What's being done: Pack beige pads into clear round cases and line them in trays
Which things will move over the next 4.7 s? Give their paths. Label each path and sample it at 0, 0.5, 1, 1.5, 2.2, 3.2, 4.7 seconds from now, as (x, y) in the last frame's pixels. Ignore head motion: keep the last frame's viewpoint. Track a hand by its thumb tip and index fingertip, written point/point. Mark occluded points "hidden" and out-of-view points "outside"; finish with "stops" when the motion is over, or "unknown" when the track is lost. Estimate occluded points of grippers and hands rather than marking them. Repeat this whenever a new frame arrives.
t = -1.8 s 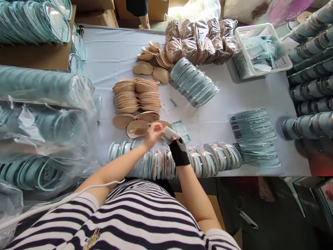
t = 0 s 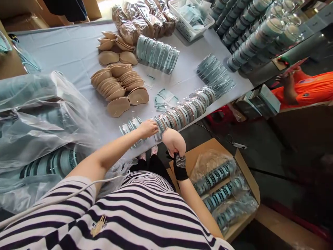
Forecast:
beige pad pair: (163, 147) (171, 148) (168, 145) (163, 140) hidden hidden hidden
left hand: (162, 132)/(159, 133) (160, 142)/(159, 134) (161, 146)/(157, 139) (161, 145)/(158, 142) (161, 144)/(158, 140) (149, 137)/(149, 123) (148, 92)/(148, 94)

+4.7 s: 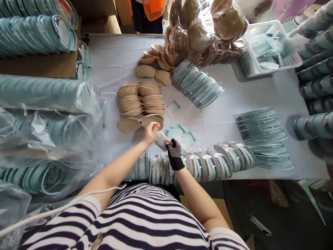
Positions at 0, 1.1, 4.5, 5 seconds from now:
beige pad pair: (139, 123) (123, 173) hidden (144, 181)
small printed sachet: (162, 140) (141, 167) hidden hidden
right hand: (165, 141)/(165, 143) (141, 158)/(143, 156) unknown

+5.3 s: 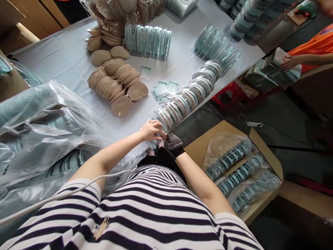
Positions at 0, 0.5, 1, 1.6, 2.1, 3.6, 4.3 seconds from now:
beige pad pair: (130, 99) (130, 99) (130, 99) (130, 99) (130, 99) (135, 133) (155, 147)
small printed sachet: hidden hidden hidden (159, 87) (156, 96) (139, 121) hidden
left hand: (162, 140)/(159, 133) (163, 137)/(160, 134) (164, 133)/(160, 134) (153, 107)/(153, 102) (151, 92)/(152, 95) (135, 139)/(144, 131) (145, 136)/(150, 138)
right hand: (163, 138)/(163, 137) (162, 134)/(160, 135) (164, 122)/(166, 125) (159, 89)/(159, 91) (149, 92)/(146, 99) (140, 110)/(142, 113) (158, 153)/(158, 142)

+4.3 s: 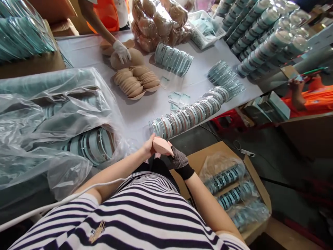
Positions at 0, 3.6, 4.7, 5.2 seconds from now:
left hand: (156, 134)/(160, 137) (161, 142)/(165, 133) (199, 120)/(198, 107) (199, 121)/(202, 107)

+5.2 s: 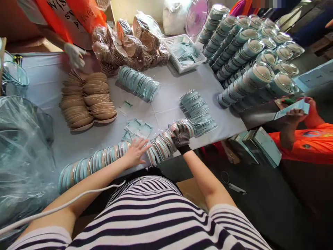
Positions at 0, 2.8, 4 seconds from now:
left hand: (146, 162)/(152, 145) (175, 123)/(173, 117) (175, 127)/(173, 118)
right hand: (169, 136)/(169, 129) (180, 129)/(178, 129) unknown

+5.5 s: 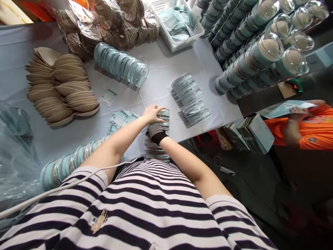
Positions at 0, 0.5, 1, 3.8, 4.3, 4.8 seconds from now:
stack of filled clear round cases: (158, 135) (157, 135) (157, 135) (157, 121) stops
left hand: (164, 122)/(165, 108) (163, 122)/(163, 107) (164, 123)/(164, 108) (152, 152)/(156, 143) (148, 145)/(134, 132) (150, 147)/(137, 135)

